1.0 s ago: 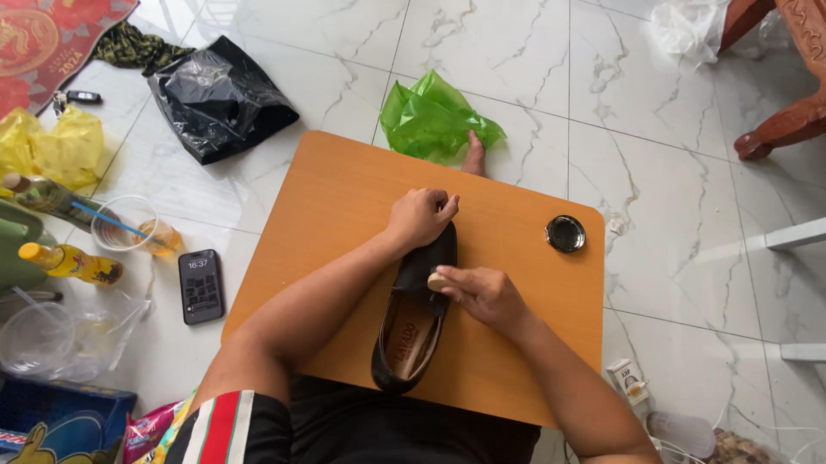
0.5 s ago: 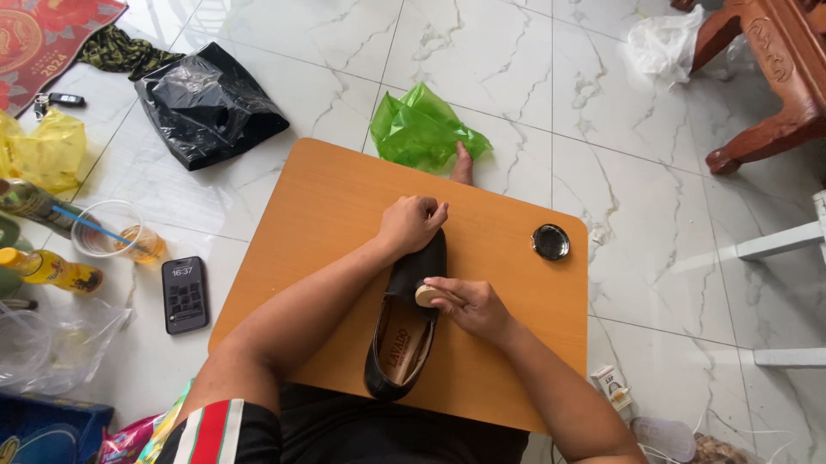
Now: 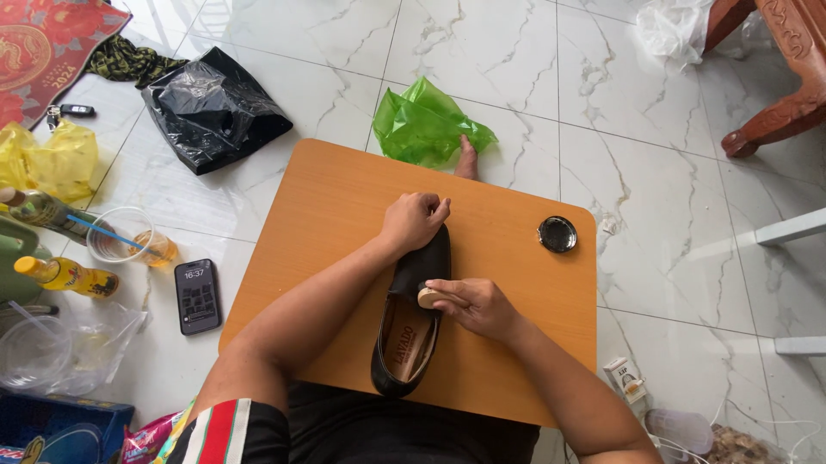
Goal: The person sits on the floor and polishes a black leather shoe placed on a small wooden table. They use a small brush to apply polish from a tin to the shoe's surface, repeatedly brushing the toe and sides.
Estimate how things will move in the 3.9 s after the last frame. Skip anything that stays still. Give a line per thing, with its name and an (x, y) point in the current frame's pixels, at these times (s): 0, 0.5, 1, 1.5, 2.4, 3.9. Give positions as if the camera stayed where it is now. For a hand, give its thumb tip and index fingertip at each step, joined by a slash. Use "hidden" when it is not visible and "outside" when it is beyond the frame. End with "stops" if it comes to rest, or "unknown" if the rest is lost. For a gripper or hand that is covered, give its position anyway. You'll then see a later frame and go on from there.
small wooden shoe brush: (430, 298) (431, 290) (431, 285) (443, 263) (437, 291) (454, 254)
right hand: (438, 302)/(429, 279) (438, 294)/(431, 271) (439, 292)/(431, 270) (447, 271)/(446, 247) (440, 293)/(455, 288) (462, 251)/(463, 256)

